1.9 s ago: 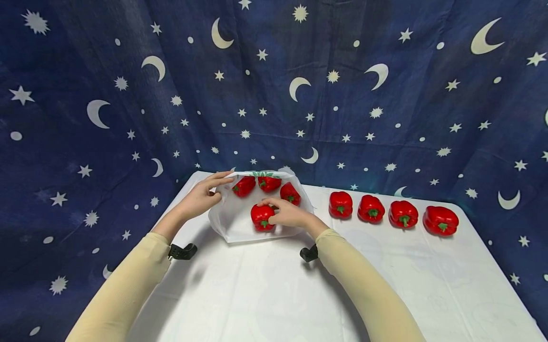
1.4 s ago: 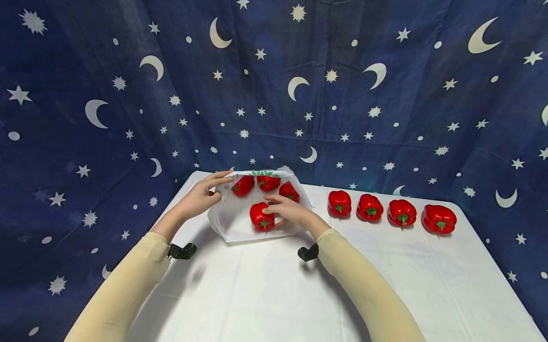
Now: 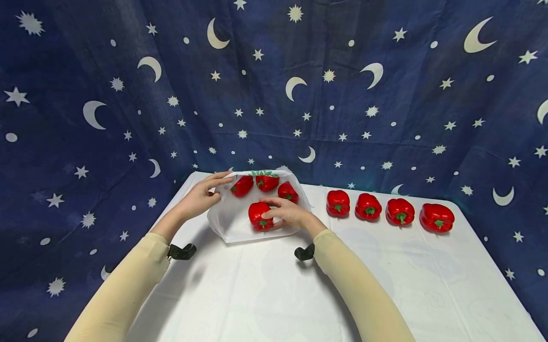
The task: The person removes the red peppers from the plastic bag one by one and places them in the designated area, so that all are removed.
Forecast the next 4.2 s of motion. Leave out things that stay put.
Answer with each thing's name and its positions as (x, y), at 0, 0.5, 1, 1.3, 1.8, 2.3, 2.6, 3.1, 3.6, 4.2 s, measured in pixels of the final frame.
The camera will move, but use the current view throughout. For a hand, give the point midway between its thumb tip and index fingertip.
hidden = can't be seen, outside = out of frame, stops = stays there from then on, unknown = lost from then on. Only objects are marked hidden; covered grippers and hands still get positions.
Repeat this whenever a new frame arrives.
red bell pepper: (261, 217) (263, 214) (279, 215) (298, 218) (322, 226) (336, 236) (339, 237) stops
right hand: (262, 208) (266, 207) (282, 208) (301, 212) (326, 221) (340, 230) (343, 232) stops

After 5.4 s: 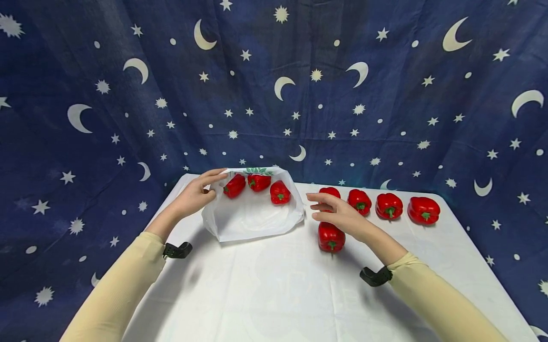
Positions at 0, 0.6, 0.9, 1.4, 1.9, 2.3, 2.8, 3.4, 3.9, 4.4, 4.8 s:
red bell pepper: (280, 193) (280, 193) (280, 193) (280, 189) (277, 186) (276, 187) (268, 198) (262, 208) stops
right hand: (311, 207) (277, 202) (276, 197) (281, 190) (278, 187) (277, 187) (267, 196) (265, 199) (268, 199) (265, 202) (263, 204)

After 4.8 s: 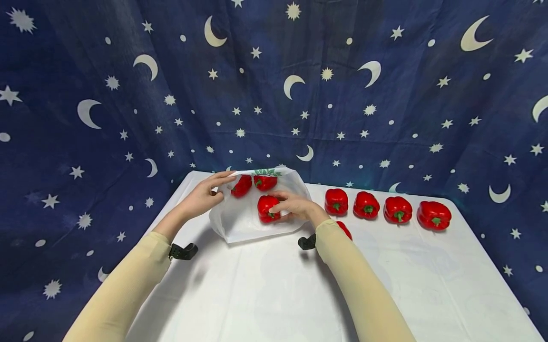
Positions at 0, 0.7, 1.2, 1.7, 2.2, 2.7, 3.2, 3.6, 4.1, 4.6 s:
red bell pepper: (269, 209) (268, 209) (271, 208) (295, 206) (326, 205) (347, 207) (365, 215) (373, 225) (375, 235) (373, 240)
right hand: (270, 204) (268, 204) (272, 203) (298, 200) (332, 198) (355, 201) (373, 208) (380, 219) (382, 229) (379, 233)

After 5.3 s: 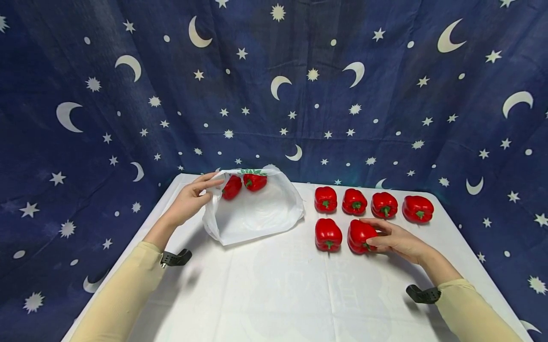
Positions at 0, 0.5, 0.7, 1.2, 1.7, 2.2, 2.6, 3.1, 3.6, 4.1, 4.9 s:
right hand: (366, 231) (379, 223) (383, 214) (348, 208) (297, 208) (266, 206) (260, 202) (259, 190) (264, 181) stops

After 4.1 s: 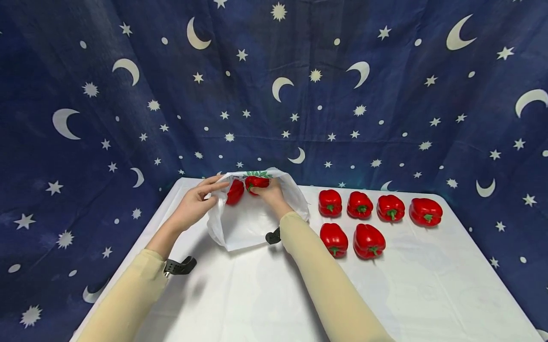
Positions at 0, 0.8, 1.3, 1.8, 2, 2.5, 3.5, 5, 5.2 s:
red bell pepper: (257, 184) (258, 187) (254, 197) (255, 211) (255, 215) (255, 216) (255, 216) (268, 212) (281, 210)
right hand: (260, 182) (263, 184) (260, 193) (258, 206) (259, 210) (256, 208) (253, 209) (268, 204) (282, 203)

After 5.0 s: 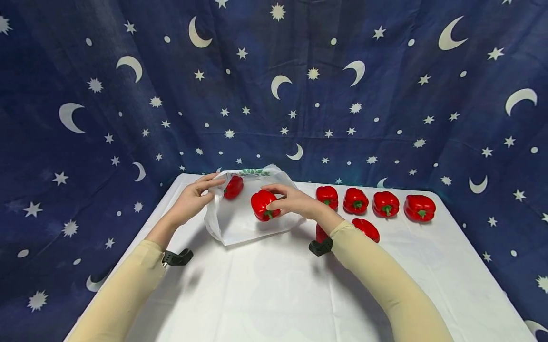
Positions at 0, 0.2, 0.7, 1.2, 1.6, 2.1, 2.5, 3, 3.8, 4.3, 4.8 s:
red bell pepper: (265, 205) (278, 203) (329, 197) (383, 207) (400, 225) (398, 234) stops
right hand: (265, 199) (279, 197) (333, 192) (389, 200) (407, 217) (404, 225) (403, 229) (403, 230) (421, 213) (372, 200) (307, 205)

